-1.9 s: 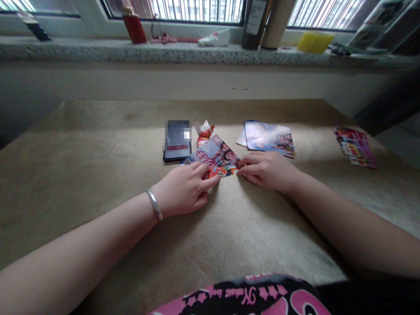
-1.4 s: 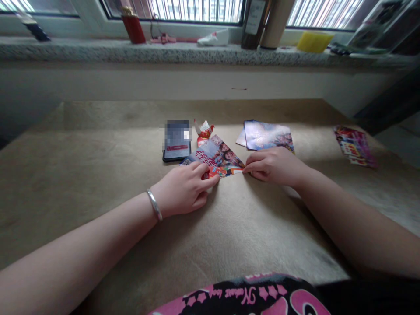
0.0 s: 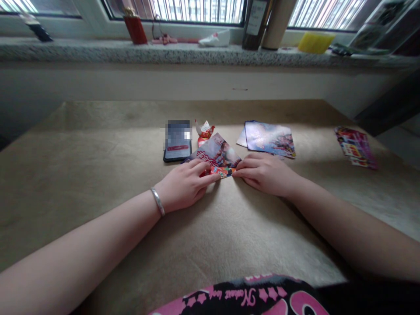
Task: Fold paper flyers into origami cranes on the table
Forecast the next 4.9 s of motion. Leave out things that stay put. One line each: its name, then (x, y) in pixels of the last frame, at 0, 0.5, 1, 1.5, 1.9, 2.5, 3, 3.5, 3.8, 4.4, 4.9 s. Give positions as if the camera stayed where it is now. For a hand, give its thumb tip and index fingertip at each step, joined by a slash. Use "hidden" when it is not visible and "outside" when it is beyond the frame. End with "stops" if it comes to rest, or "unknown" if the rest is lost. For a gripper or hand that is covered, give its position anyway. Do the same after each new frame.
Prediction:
left hand: (208, 184)/(221, 177) (213, 183)/(226, 176) (216, 184)/(228, 175) (215, 185)/(226, 176) (210, 182)/(219, 179) (199, 180)/(212, 185) (191, 182)/(206, 188) (200, 186)/(214, 184) (197, 184)/(210, 187) (196, 184)/(208, 188) (197, 183)/(206, 188)
right hand: (241, 176)/(233, 178) (238, 175)/(231, 177) (237, 176)/(228, 178) (240, 176)/(227, 179) (242, 176)/(226, 179) (241, 177)/(228, 179) (241, 179)/(229, 180) (234, 182)/(221, 180) (242, 177)/(228, 179) (255, 170)/(247, 177) (265, 167)/(259, 174)

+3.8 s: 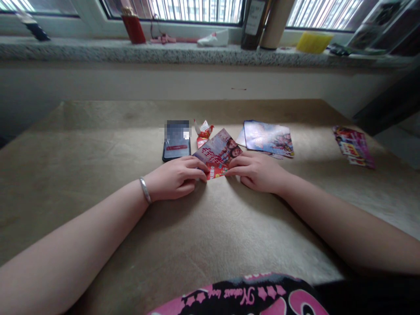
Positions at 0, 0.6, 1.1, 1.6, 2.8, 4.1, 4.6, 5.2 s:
colorful folded paper flyer: (221, 155) (222, 156) (221, 155) (225, 158) (228, 175) (227, 168) (230, 165) (230, 165)
left hand: (194, 181)/(207, 184) (193, 181)/(205, 185) (195, 180)/(204, 186) (207, 193)/(219, 180) (206, 178)/(210, 166) (208, 197)/(221, 176) (203, 182)/(216, 178) (206, 185)/(206, 185)
right hand: (240, 174)/(226, 177) (253, 167)/(245, 175) (263, 164)/(257, 172) (257, 160)/(243, 159) (244, 176)/(236, 166) (241, 186)/(235, 179) (244, 183)/(238, 184) (241, 175)/(243, 178)

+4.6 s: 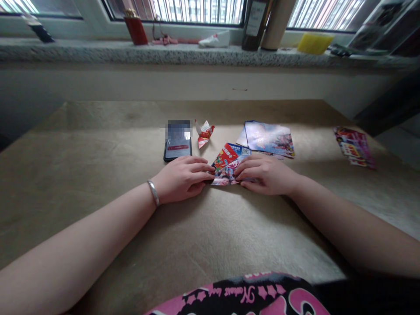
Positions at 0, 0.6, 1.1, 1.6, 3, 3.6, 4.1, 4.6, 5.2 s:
colorful folded paper flyer: (230, 166) (230, 166) (230, 165) (233, 165) (237, 162) (235, 162) stops
left hand: (203, 182)/(216, 178) (206, 185)/(206, 185) (208, 186)/(212, 183) (207, 186)/(219, 178) (210, 187)/(222, 181) (210, 185)/(220, 175) (208, 184)/(217, 185) (208, 183)/(219, 179) (210, 184)/(220, 179)
right hand: (243, 184)/(237, 185) (240, 176)/(242, 179) (238, 170)/(241, 175) (239, 167)/(246, 173) (241, 163)/(251, 166) (231, 175)/(232, 174) (225, 172)/(229, 172) stops

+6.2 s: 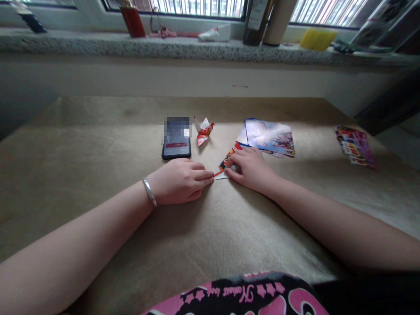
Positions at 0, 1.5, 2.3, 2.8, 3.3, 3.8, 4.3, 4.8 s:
right hand: (225, 170)/(230, 169) (225, 170)/(226, 167) (226, 176)/(221, 181) (227, 178)/(222, 181) (226, 177)/(222, 181) (228, 178)/(223, 180) (240, 175)/(236, 180) (233, 175)/(228, 179)

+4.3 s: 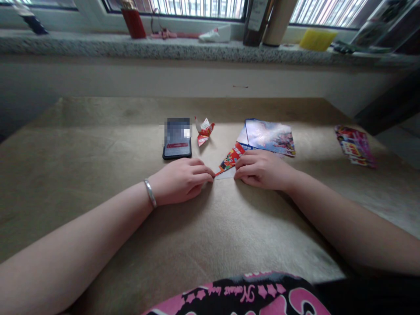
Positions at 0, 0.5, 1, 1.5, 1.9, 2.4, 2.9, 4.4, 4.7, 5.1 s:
colorful folded paper flyer: (236, 161) (232, 160) (231, 159) (232, 160) (233, 159) (234, 160) (233, 161) (222, 164) stops
left hand: (205, 182)/(213, 183) (208, 182)/(213, 180) (206, 180)/(214, 180) (205, 178)/(210, 181) (203, 178)/(208, 181) (196, 178)/(201, 184) (195, 179)/(198, 185) (211, 188)/(220, 167) (212, 193)/(221, 168) (207, 191)/(223, 168)
right hand: (240, 175)/(236, 180) (233, 176)/(228, 179) (236, 175)/(232, 177) (246, 173)/(239, 178) (253, 173)/(245, 179) (258, 172)/(252, 178) (262, 172)/(255, 178) (240, 168)/(226, 161) (238, 168)/(227, 156) (240, 167)/(233, 159)

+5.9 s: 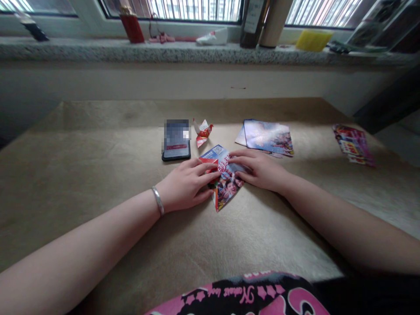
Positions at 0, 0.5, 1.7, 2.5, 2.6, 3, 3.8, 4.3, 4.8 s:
colorful folded paper flyer: (221, 175) (222, 178) (226, 172) (223, 161) stops
left hand: (213, 191)/(222, 175) (213, 187)/(218, 160) (205, 178)/(210, 172) (201, 171)/(196, 173) (200, 170)/(197, 171) (198, 168)/(210, 156) (208, 179)/(218, 169) (205, 180)/(206, 173) (202, 171)/(193, 176)
right hand: (238, 173)/(227, 165) (235, 186)/(223, 169) (250, 183)/(236, 173) (246, 171)/(247, 175) (245, 169)/(250, 174) (241, 163)/(253, 168) (235, 167)/(243, 158) (246, 167)/(249, 162) (251, 166)/(247, 162)

